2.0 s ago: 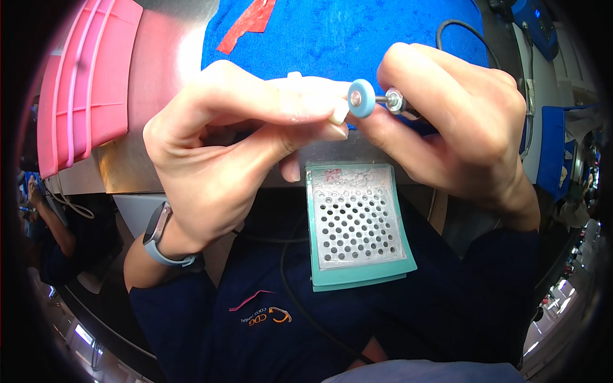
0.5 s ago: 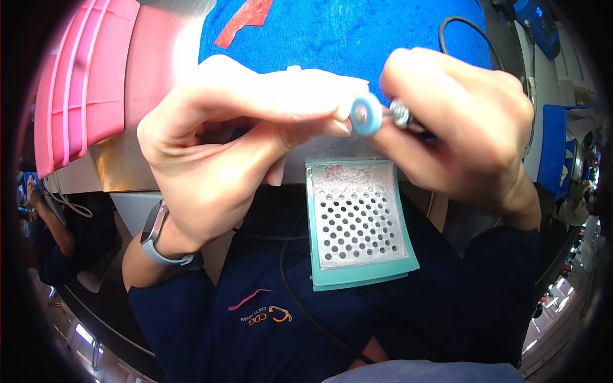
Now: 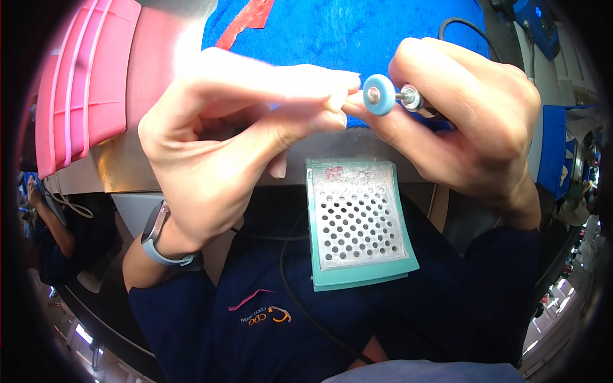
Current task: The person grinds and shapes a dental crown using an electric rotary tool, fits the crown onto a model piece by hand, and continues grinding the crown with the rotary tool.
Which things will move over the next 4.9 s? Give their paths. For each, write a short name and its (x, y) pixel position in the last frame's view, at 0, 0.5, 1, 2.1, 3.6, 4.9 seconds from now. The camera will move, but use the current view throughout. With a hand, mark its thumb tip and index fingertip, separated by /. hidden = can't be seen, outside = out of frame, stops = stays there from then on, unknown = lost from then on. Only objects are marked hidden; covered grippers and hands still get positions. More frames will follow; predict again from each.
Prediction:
electric rotary tool with blue wheel: (414, 99) (418, 94) (404, 100) (402, 115) (398, 124) (409, 100)
small white dental crown: (336, 100) (334, 94) (341, 109) (342, 115) (340, 116) (350, 111)
left hand: (297, 111)/(285, 87) (312, 113)/(306, 75) (311, 115)/(296, 99) (311, 115)/(304, 105) (304, 114)/(304, 100) (313, 114)/(320, 95)
right hand: (367, 100)/(404, 90) (371, 90)/(406, 84) (372, 104)/(396, 86) (378, 109)/(399, 98) (372, 115)/(395, 101) (373, 102)/(404, 94)

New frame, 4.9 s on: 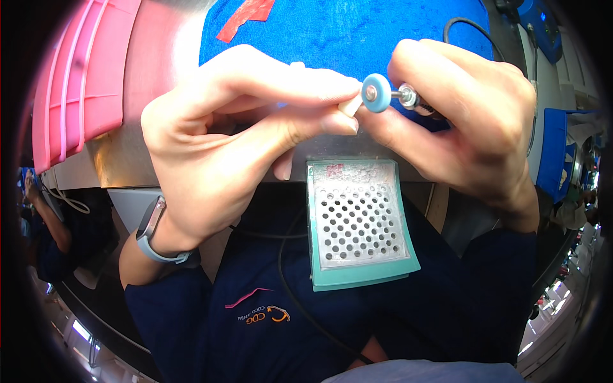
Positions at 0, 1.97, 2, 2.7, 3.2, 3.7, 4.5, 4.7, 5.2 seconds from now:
electric rotary tool with blue wheel: (411, 98) (408, 107) (407, 111) (408, 107) (406, 113) (401, 122) (422, 94) (413, 93) (402, 98)
small white dental crown: (351, 106) (347, 106) (347, 108) (349, 112) (348, 112) (346, 112) (341, 96) (346, 103) (346, 107)
left hand: (313, 110)/(320, 89) (304, 106)/(312, 98) (305, 107)/(312, 99) (307, 116)/(315, 100) (303, 116)/(316, 102) (302, 110)/(313, 101) (318, 110)/(316, 69) (320, 111)/(311, 79) (315, 113)/(306, 95)
right hand: (374, 98)/(406, 91) (376, 112)/(398, 97) (376, 110)/(398, 96) (379, 105)/(408, 92) (381, 113)/(405, 96) (387, 120)/(404, 100) (378, 96)/(409, 81) (377, 99)/(409, 81) (383, 106)/(411, 91)

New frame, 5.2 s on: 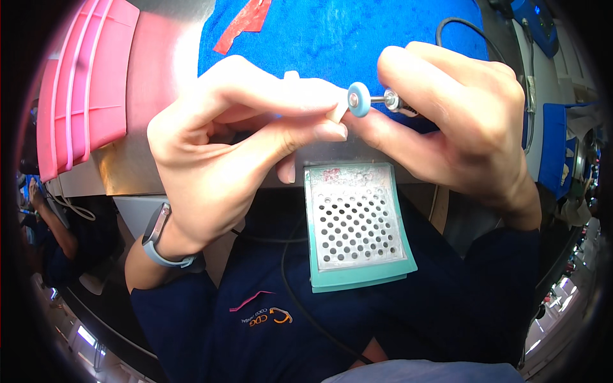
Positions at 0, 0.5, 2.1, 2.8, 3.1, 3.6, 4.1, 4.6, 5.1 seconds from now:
electric rotary tool with blue wheel: (395, 101) (397, 103) (405, 118) (406, 96) (404, 107) (400, 120) (413, 29) (477, 50) (477, 50)
small white dental crown: (338, 112) (338, 113) (343, 115) (342, 110) (343, 113) (339, 116) (305, 55) (318, 79) (322, 68)
left hand: (309, 119)/(299, 103) (304, 120)/(301, 104) (306, 116)/(309, 102) (311, 117)/(303, 98) (313, 116)/(305, 106) (306, 121)/(302, 110) (282, 73)/(278, 45) (301, 86)/(273, 29) (272, 116)/(248, 93)
right hand: (376, 109)/(403, 93) (376, 110)/(401, 94) (377, 119)/(392, 98) (370, 101)/(397, 86) (374, 108)/(400, 94) (364, 110)/(390, 96) (389, 35)/(407, 21) (354, 86)/(346, 66) (324, 132)/(297, 115)

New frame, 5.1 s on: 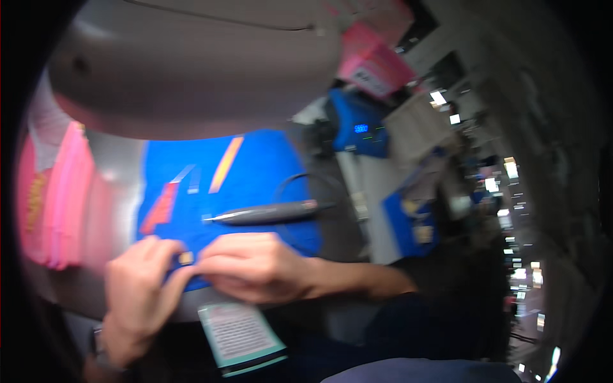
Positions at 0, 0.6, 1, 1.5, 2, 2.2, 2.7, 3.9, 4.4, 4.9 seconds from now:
small white dental crown: (213, 244) (215, 237) hidden hidden hidden (209, 243) (220, 258) (219, 264) (222, 268) (222, 258)
small yellow tooth model piece: (186, 258) (226, 241) (218, 250) (215, 252) (222, 251) (214, 252) (219, 265) (217, 265) (221, 271) (224, 265)
left hand: (189, 271)/(176, 256) (213, 250)/(209, 233) (207, 260)/(202, 242) (197, 269)/(196, 258) (198, 269)/(206, 261) (197, 264)/(199, 243) (208, 275)/(199, 256) (207, 278)/(197, 254) (209, 282)/(202, 263) (198, 274)/(200, 261)
right hand: (218, 278)/(204, 269) (241, 248)/(234, 232) (228, 257)/(217, 242) (225, 261)/(217, 246) (232, 264)/(223, 240) (231, 264)/(221, 241) (237, 266)/(230, 256) (237, 264)/(226, 257) (240, 271)/(231, 269) (230, 278)/(217, 249)

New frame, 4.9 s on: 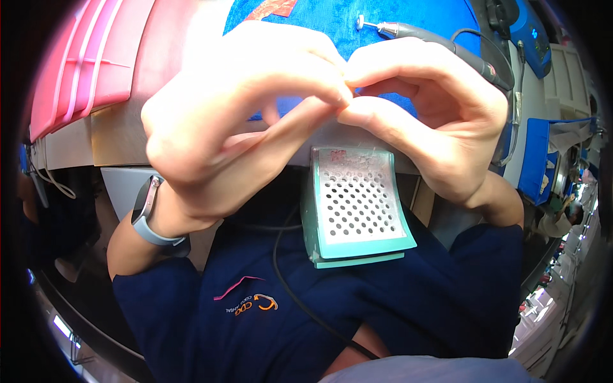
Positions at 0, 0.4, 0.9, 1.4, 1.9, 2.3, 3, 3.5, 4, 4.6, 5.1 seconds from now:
small white dental crown: (365, 82) (365, 71) (366, 81) (362, 75) (353, 71) (355, 72) (352, 69) (352, 74) (355, 74) hidden hidden
small yellow tooth model piece: (367, 94) (372, 88) (372, 93) (371, 86) (364, 82) (366, 81) (366, 81) (364, 87) (364, 81) hidden hidden
left hand: (306, 101)/(327, 74) (310, 87)/(330, 48) (317, 95)/(340, 69) (321, 92)/(341, 55) (310, 88)/(329, 58) (329, 97)/(353, 57) (338, 84)/(360, 46) (335, 87)/(354, 54) (331, 91)/(351, 49) (315, 64)/(325, 39) (338, 94)/(344, 71)
right hand: (364, 119)/(361, 64) (387, 98)/(398, 39) (381, 97)/(388, 63) (382, 90)/(388, 57) (378, 100)/(378, 61) (379, 99)/(380, 65) (375, 98)/(387, 64) (373, 103)/(389, 69) (373, 101)/(373, 47) (356, 67)/(353, 55) (362, 50)/(366, 56)

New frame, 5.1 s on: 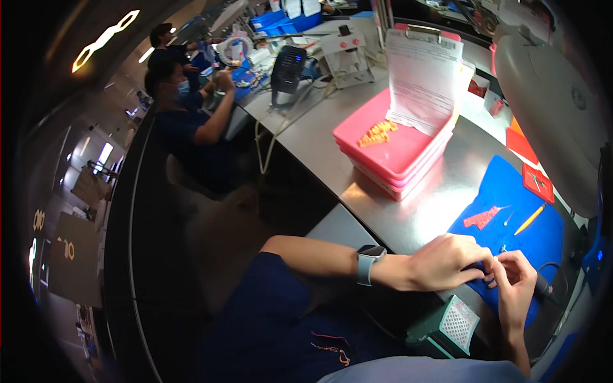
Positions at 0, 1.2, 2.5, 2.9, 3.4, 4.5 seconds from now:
small yellow tooth model piece: hidden hidden (496, 258) (494, 258) (492, 261) (490, 270)
left hand: (477, 275)/(485, 266) (485, 254)/(491, 249) (485, 255)/(490, 248) (480, 255)/(487, 244) (477, 260)/(487, 246) (476, 266)/(489, 258)
right hand: (496, 260)/(496, 264) (498, 260)/(496, 257) (501, 267)/(500, 255) (494, 271)/(500, 257) (496, 270)/(495, 259) (491, 275)/(487, 266)

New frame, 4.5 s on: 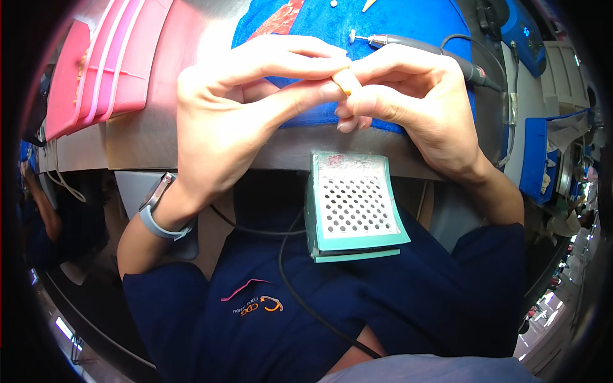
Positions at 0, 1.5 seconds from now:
electric rotary tool with blue wheel: (426, 49) (404, 39)
small white dental crown: (343, 77) (330, 74)
left hand: (317, 97)/(332, 70) (317, 85)/(314, 57)
right hand: (360, 96)/(342, 83) (397, 55)/(389, 27)

